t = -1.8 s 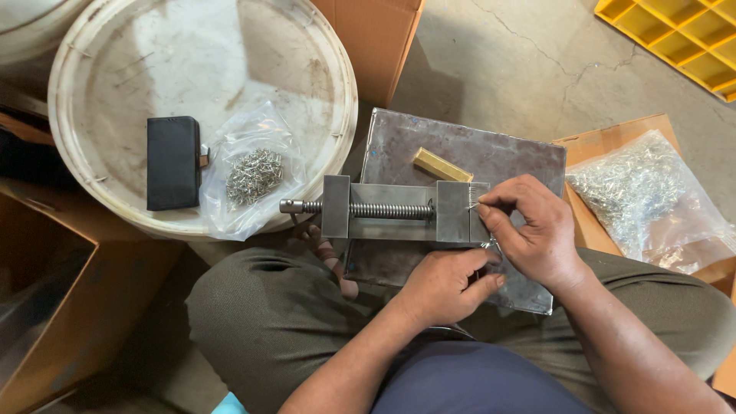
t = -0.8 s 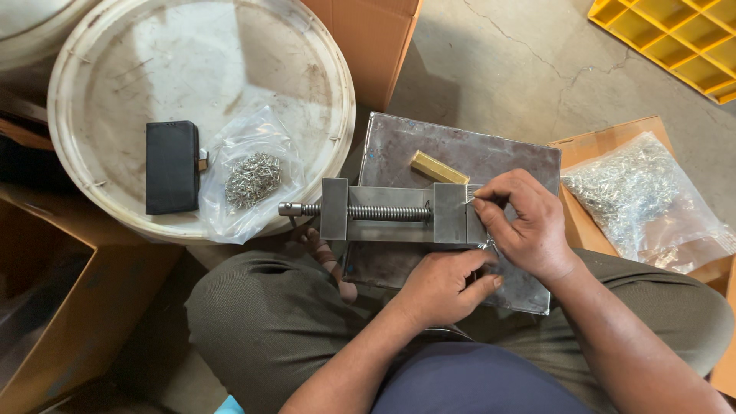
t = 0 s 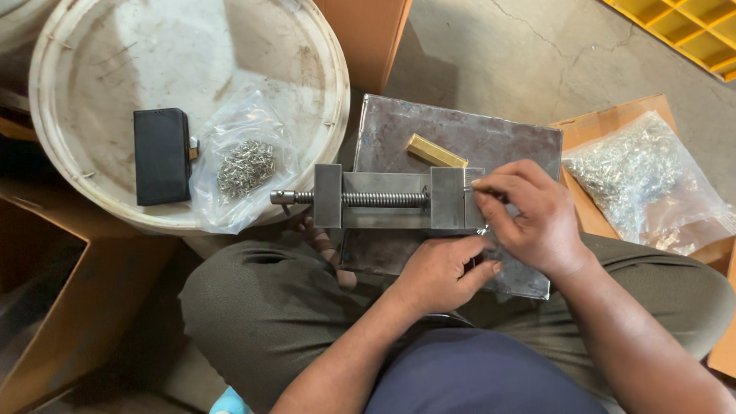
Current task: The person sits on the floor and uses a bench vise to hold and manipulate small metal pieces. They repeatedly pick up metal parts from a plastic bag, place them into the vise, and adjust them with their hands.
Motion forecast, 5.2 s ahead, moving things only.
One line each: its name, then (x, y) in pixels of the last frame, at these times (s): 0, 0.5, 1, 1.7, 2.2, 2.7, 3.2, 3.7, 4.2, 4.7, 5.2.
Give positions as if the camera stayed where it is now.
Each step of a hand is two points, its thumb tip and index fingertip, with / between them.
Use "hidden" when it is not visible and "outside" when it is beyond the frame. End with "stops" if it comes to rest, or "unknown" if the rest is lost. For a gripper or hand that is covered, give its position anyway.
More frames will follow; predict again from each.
small bent metal pin: hidden hidden (496, 221) (493, 231) (492, 236) (497, 247) (493, 247) (492, 242) (477, 186) (468, 182) (469, 180)
left hand: (498, 268)/(492, 252) (495, 270)/(482, 267) (494, 265)/(487, 256) (508, 261)/(492, 249) (503, 267)/(495, 257) (507, 279)/(490, 233) (495, 254)/(495, 242) (489, 251)/(493, 243) (498, 264)/(492, 243) stops
right hand: (482, 196)/(482, 184) (505, 228)/(508, 217) (505, 229)/(510, 222) (501, 238)/(504, 233) (501, 248)/(503, 242) (504, 253)/(504, 249) (505, 251)/(499, 248) (502, 251)/(505, 242) (494, 191)/(495, 183) (483, 188)/(482, 179) (488, 191)/(484, 176)

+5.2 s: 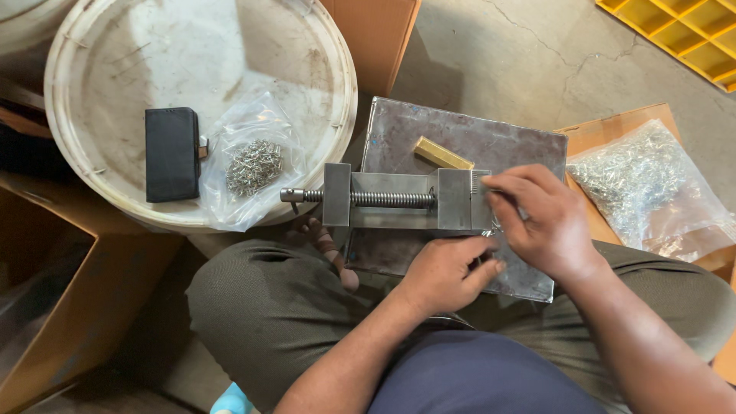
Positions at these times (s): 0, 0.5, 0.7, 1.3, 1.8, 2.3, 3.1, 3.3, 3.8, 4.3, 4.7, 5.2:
small bent metal pin: hidden hidden hidden hidden (506, 254) (502, 260) (500, 260) (500, 257) (488, 202) (478, 195) (476, 194) hidden
left hand: (502, 266)/(499, 248) (488, 246)/(485, 241) (488, 245)/(485, 241) (490, 249)/(486, 242) (501, 271)/(500, 245) (506, 267)/(495, 268) (499, 270)/(486, 268) (499, 268)/(484, 268) (503, 274)/(497, 249) (502, 275)/(498, 251) (503, 274)/(496, 250) (495, 265)/(492, 257)
right hand: (494, 197)/(491, 182) (502, 259)/(504, 249) (493, 268)/(497, 257) (491, 269)/(496, 259) (515, 255)/(511, 255) (511, 259)/(507, 259) (510, 264)/(511, 255) (511, 264)/(513, 253) (501, 205)/(505, 197) (491, 198)/(495, 192) (488, 198)/(492, 191) (523, 196)/(524, 188)

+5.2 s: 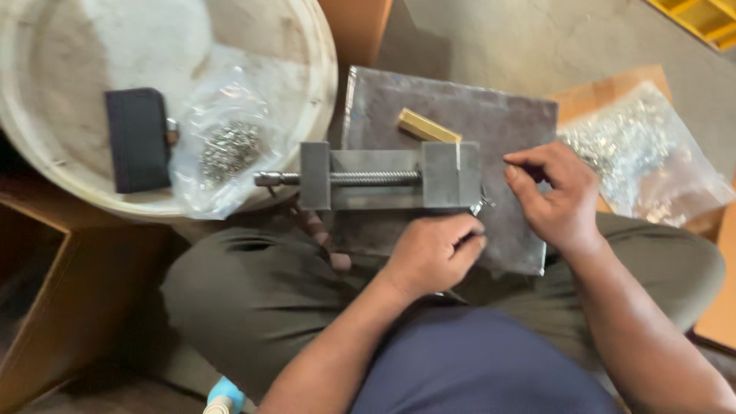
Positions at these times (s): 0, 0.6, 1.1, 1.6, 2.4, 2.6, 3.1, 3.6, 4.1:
small bent metal pin: hidden hidden hidden (482, 202) (492, 225) (491, 225) (488, 227) (467, 170) (464, 166)
left hand: (484, 241)/(481, 233) (484, 242)/(478, 238) (484, 243)/(479, 241) (487, 243)/(478, 242) (500, 242)/(495, 230) (496, 238)/(480, 240) (490, 238)/(485, 235) (492, 241)/(485, 219) (491, 245)/(486, 221)
right hand: (512, 168)/(514, 159) (492, 204)/(492, 198) (495, 202)/(496, 196) (489, 206)/(489, 199) (499, 220)/(505, 215) (501, 225)/(503, 219) (501, 233)/(500, 224) (481, 178)/(482, 167) (471, 176)/(470, 163)

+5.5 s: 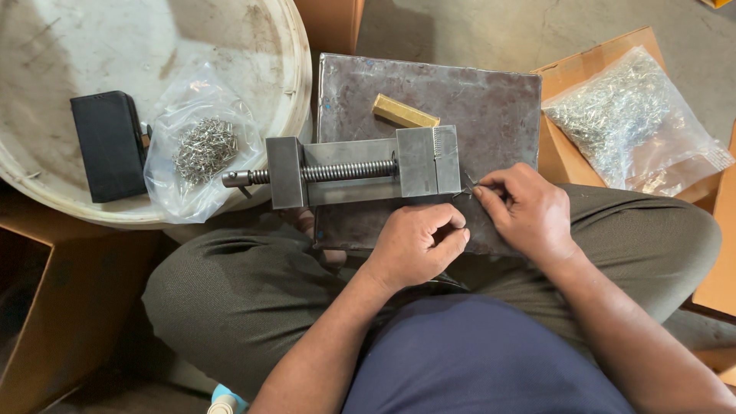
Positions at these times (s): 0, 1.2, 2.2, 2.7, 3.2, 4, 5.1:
small bent metal pin: hidden (475, 200) (477, 234) (471, 229) (442, 168) stops
left hand: (464, 235)/(457, 233) (467, 235)/(460, 229) (471, 245)/(471, 230) (472, 240)/(468, 235) (471, 242)/(466, 224) stops
right hand: (476, 190)/(485, 184) (480, 198)/(493, 193) (493, 219)/(487, 236) (486, 236)/(485, 226) (458, 172)/(459, 164) stops

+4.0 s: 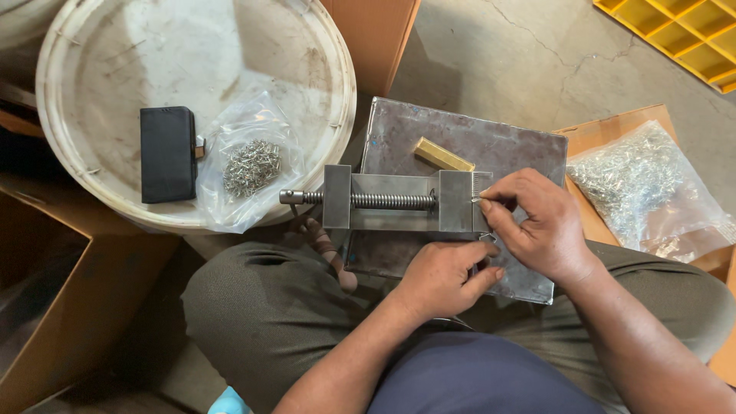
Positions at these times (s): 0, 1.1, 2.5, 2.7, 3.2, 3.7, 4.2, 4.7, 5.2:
left hand: (501, 273)/(496, 257) (501, 273)/(496, 256) (311, 346)/(296, 353) (303, 353)/(291, 363) (287, 341)/(274, 348) (301, 330)/(283, 335) (305, 347)/(289, 358) (297, 357)/(281, 370) (332, 367)/(312, 371)
right hand: (487, 204)/(489, 196) (488, 204)/(490, 198) (545, 268)/(552, 235) (539, 263)/(558, 227) (532, 252)/(549, 224) (534, 263)/(545, 238) (524, 257)/(531, 232) (519, 226)/(534, 203) (532, 216)/(545, 193)

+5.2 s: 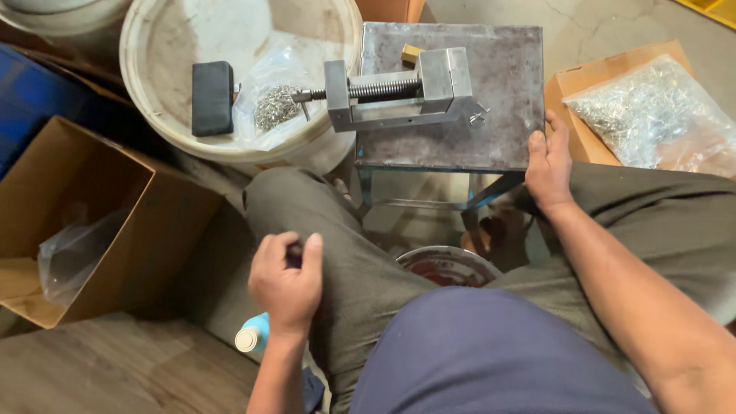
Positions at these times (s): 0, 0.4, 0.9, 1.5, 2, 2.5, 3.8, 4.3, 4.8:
left hand: (316, 237)/(299, 240) (406, 261)/(393, 238) (419, 263)/(407, 239) (490, 243)/(468, 216) (502, 257)/(472, 214) (476, 288)/(460, 267) (310, 162)/(331, 164) (381, 186)/(364, 172) (465, 165)/(457, 160)
right hand: (535, 133)/(548, 110) (526, 128)/(540, 108) (526, 130)/(538, 111) (526, 131)/(563, 106) (554, 147)/(580, 121) (530, 159)/(538, 141) (536, 156)/(562, 117) (485, 133)/(489, 126) (490, 144)/(493, 136)

